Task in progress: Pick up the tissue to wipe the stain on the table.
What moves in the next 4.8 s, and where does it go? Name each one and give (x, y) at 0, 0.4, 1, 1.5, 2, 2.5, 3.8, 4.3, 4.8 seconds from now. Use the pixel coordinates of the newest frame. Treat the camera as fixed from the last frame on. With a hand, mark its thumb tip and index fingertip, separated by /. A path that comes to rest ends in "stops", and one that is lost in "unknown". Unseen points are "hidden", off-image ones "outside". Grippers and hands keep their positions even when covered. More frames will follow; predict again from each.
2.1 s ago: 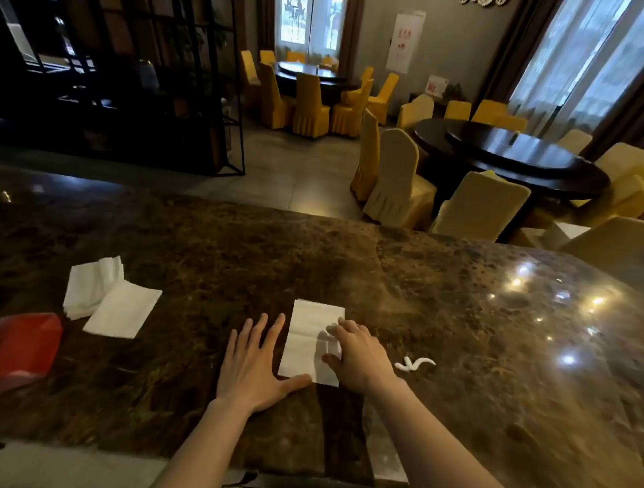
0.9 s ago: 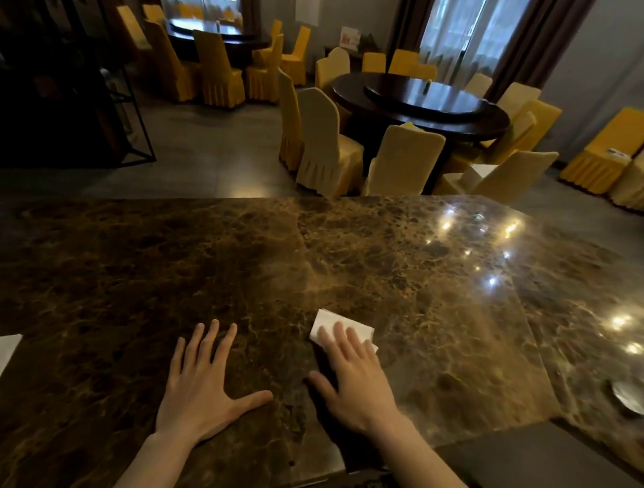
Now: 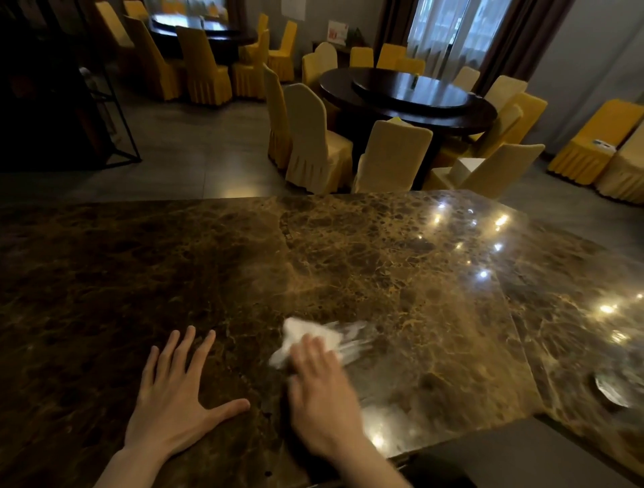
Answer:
white paper tissue: (307, 339) (334, 332) (368, 318) (350, 340) (340, 347) (352, 325) (392, 307) (373, 313) (336, 345)
right hand: (289, 375)/(294, 339) (317, 359)/(314, 327) (376, 329)/(367, 319) (343, 378)/(336, 361) (338, 373)/(328, 365) (353, 348)/(352, 333) (392, 317)/(387, 317) (369, 330)/(366, 326) (333, 366)/(326, 362)

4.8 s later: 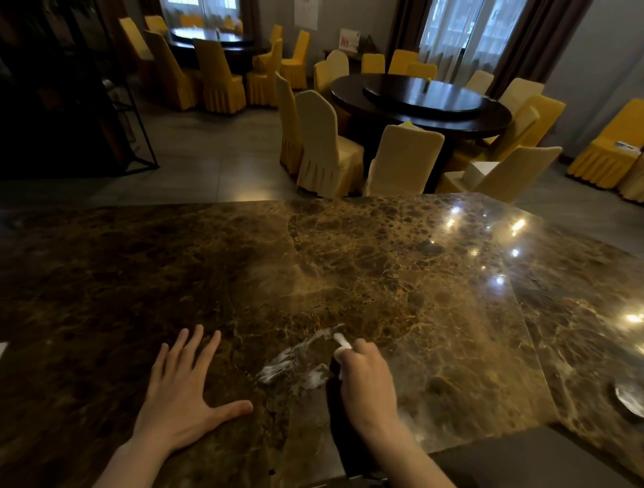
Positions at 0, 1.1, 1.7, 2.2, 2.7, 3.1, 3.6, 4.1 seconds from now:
white paper tissue: (342, 346) (283, 390) (332, 347) (341, 337) (314, 320) (303, 327) (281, 362) (267, 387)
left hand: (254, 399)/(211, 322) (238, 424)/(194, 340) (238, 425)/(195, 340) (240, 425)/(195, 340) (239, 426)/(192, 339) (239, 427)/(196, 341) (218, 464)/(179, 358) (217, 463)/(179, 365)
right hand: (339, 367)/(332, 363) (282, 428)/(272, 414) (329, 372)/(320, 360) (334, 359)/(327, 349) (311, 342)/(304, 332) (300, 349)/(294, 342) (280, 391)/(268, 379) (275, 378)/(263, 368)

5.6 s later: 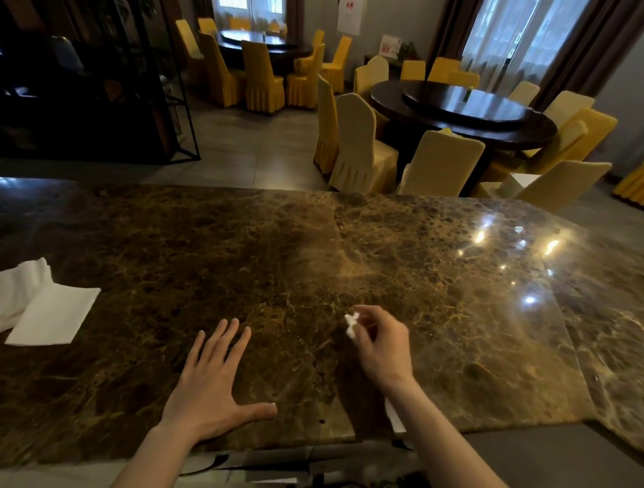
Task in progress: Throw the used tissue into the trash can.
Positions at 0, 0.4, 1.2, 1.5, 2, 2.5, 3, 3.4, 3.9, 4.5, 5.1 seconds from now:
white paper tissue: (352, 324) (332, 327) (342, 332) (401, 304) (405, 293) (395, 295) (347, 326) (392, 324) (412, 323) (331, 347) (329, 356)
left hand: (278, 404)/(244, 320) (277, 403)/(244, 321) (294, 388)/(258, 306) (310, 354)/(278, 296) (306, 349)/(280, 300) (310, 358)/(280, 300) (312, 381)/(279, 300) stops
right hand: (356, 322)/(353, 309) (333, 342)/(325, 332) (347, 350)/(334, 338) (398, 313)/(392, 307) (410, 303)/(402, 298) (391, 302)/(385, 301) (343, 344)/(337, 337) (390, 334)/(383, 330) (411, 338)/(405, 335) (329, 366)/(321, 356) (340, 371)/(326, 366)

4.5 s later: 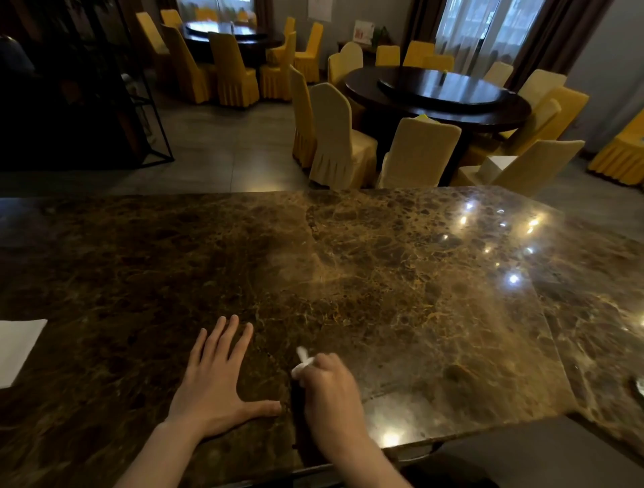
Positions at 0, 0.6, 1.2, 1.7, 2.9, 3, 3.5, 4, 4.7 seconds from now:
white paper tissue: (303, 363) (301, 373) (277, 391) (284, 358) (296, 365) (300, 363) (295, 374) (352, 326) (377, 310)
right hand: (302, 384)/(292, 374) (313, 389)/(298, 385) (291, 401)/(278, 395) (294, 371)/(282, 361) (296, 380)/(289, 368) (305, 375)/(295, 362) (301, 382)/(291, 378) (352, 332)/(348, 333) (375, 321)/(369, 319)

